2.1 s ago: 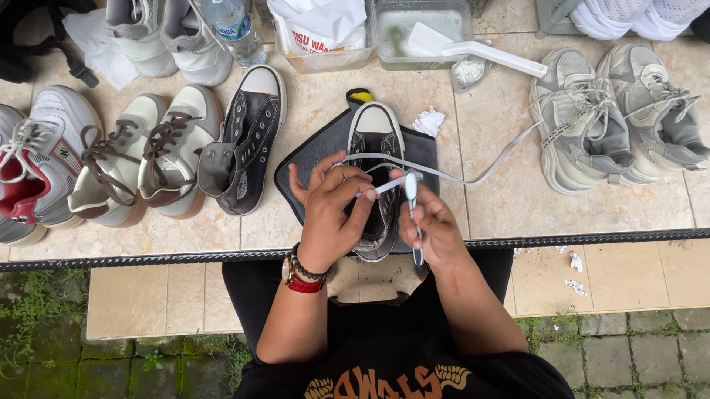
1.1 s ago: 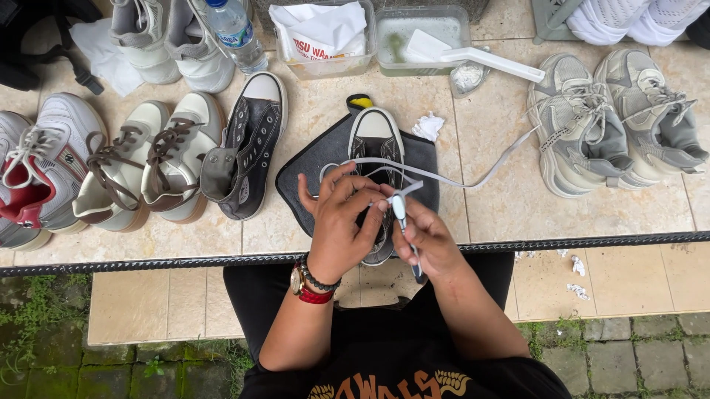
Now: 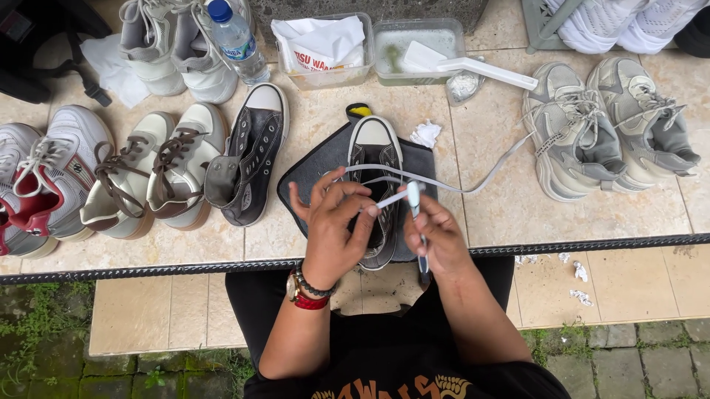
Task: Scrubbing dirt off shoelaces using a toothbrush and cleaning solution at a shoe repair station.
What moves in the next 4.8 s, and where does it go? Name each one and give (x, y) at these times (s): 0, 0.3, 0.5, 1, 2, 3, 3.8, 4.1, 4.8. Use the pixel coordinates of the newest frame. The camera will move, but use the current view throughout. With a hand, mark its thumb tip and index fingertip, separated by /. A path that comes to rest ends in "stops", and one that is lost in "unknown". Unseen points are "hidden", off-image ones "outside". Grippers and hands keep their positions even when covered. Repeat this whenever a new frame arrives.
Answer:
white and blue toothbrush: (418, 225) (405, 244) (414, 230) (414, 232) (415, 230) (413, 240) (418, 228) (415, 230) (425, 226)
loose white shoelace: (393, 198) (408, 197) (393, 204) (393, 205) (386, 203) (403, 205) (395, 201) (395, 205) (394, 196)
left hand: (375, 205)/(376, 215) (383, 208)/(384, 217) (377, 207)/(379, 217) (381, 207)/(381, 217) (362, 198)/(364, 175) (385, 208)/(385, 218) (378, 205)/(378, 215) (381, 207)/(380, 218) (370, 202)/(372, 213)
right hand: (418, 218)/(402, 192) (403, 233)/(385, 203) (415, 221)/(402, 190) (413, 222)/(401, 194) (415, 220)/(402, 193) (411, 233)/(394, 195) (419, 220)/(403, 191) (414, 222)/(399, 196) (425, 218)/(408, 183)

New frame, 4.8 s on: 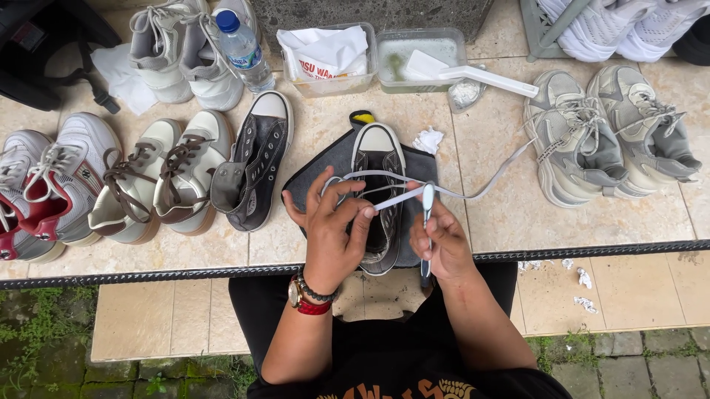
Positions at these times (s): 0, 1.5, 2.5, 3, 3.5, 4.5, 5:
white and blue toothbrush: (427, 229) (431, 237) (424, 234) (417, 245) (411, 246) (421, 241) (423, 240)
loose white shoelace: (397, 199) (384, 187) (400, 206) (400, 210) (416, 205) (400, 212) (404, 209)
left hand: (373, 206)/(375, 216) (365, 201)/(370, 211) (380, 210)/(382, 221) stops
right hand: (427, 222)/(410, 187) (432, 229)/(412, 192) (425, 227)/(404, 196) (416, 236)/(397, 200) (408, 240)/(392, 207) (420, 232)/(409, 199) (423, 236)/(407, 199)

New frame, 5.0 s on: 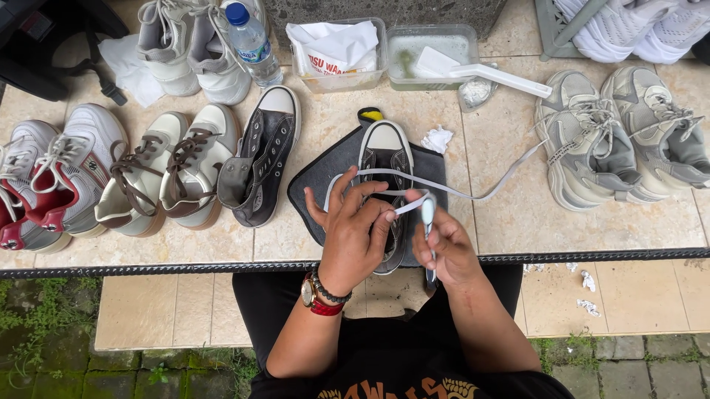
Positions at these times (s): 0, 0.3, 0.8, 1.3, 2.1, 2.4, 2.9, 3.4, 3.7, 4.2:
white and blue toothbrush: (429, 238) (446, 227) (419, 241) (420, 239) (422, 254) (429, 235) (437, 231) (433, 236) (416, 251) (443, 235)
loose white shoelace: (410, 206) (415, 201) (419, 210) (404, 210) (405, 196) (407, 208) (405, 202) (402, 205) (412, 213) (396, 202)
left hand: (392, 209)/(393, 219) (386, 209)/(385, 218) (392, 211)/(391, 221) (393, 210)/(393, 220) (386, 206)/(387, 217) (392, 209)/(393, 220) (382, 207)/(382, 218) (383, 210)/(382, 221) (392, 214)/(392, 224) (356, 203)/(360, 190)
right hand: (429, 234)/(414, 197) (449, 220)/(440, 183) (420, 230)/(408, 200) (420, 229)/(410, 205) (425, 243)/(401, 208) (430, 225)/(418, 192) (437, 220)/(424, 192) (434, 226)/(421, 193) (417, 245)/(400, 209) (447, 225)/(438, 191)

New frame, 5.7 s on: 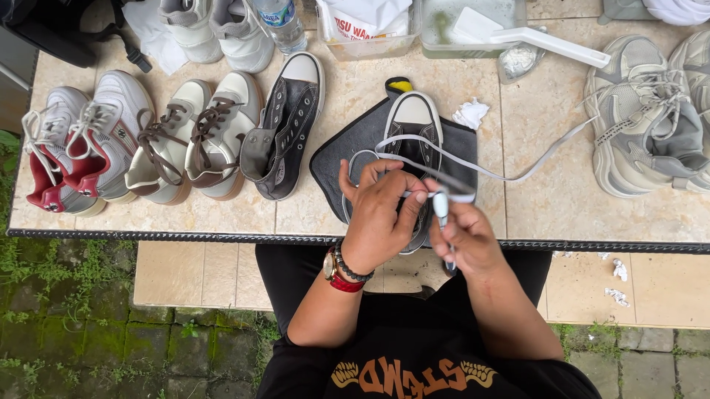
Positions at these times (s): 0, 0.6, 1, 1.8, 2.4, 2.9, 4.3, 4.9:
white and blue toothbrush: (445, 232) (442, 229) (454, 231) (467, 224) (472, 215) (458, 226) (452, 220) (467, 209)
loose white shoelace: (430, 194) (453, 194) (445, 186) (440, 185) (435, 175) (444, 191) (433, 189) (440, 181)
left hand: (423, 191)/(422, 197) (420, 193)/(419, 201) (417, 190)/(416, 197) (415, 190)/(416, 196) (399, 181)/(402, 168) (427, 190)/(435, 181) (422, 189)/(419, 201) (415, 186)/(414, 197)
right hand: (449, 222)/(433, 190) (441, 223)/(432, 187) (461, 226)/(449, 209) (470, 222)/(443, 174) (480, 206)/(471, 167) (463, 219)/(451, 180) (455, 211)/(446, 176) (471, 205)/(461, 167)

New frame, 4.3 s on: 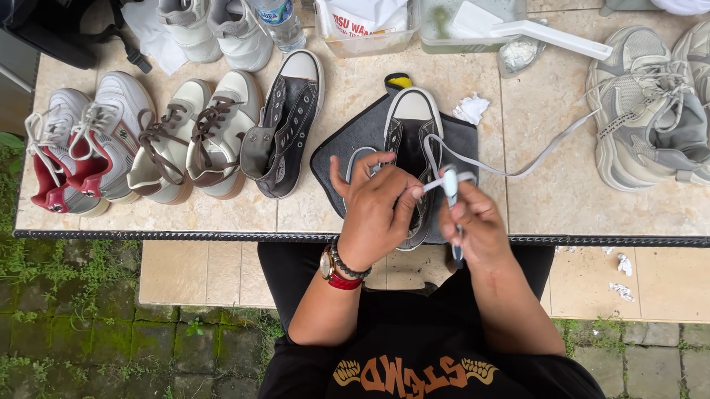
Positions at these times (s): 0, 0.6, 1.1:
white and blue toothbrush: (454, 215) (469, 204) (474, 205)
right hand: (456, 206)/(448, 170) (473, 200)/(463, 162) (480, 197)/(465, 157)

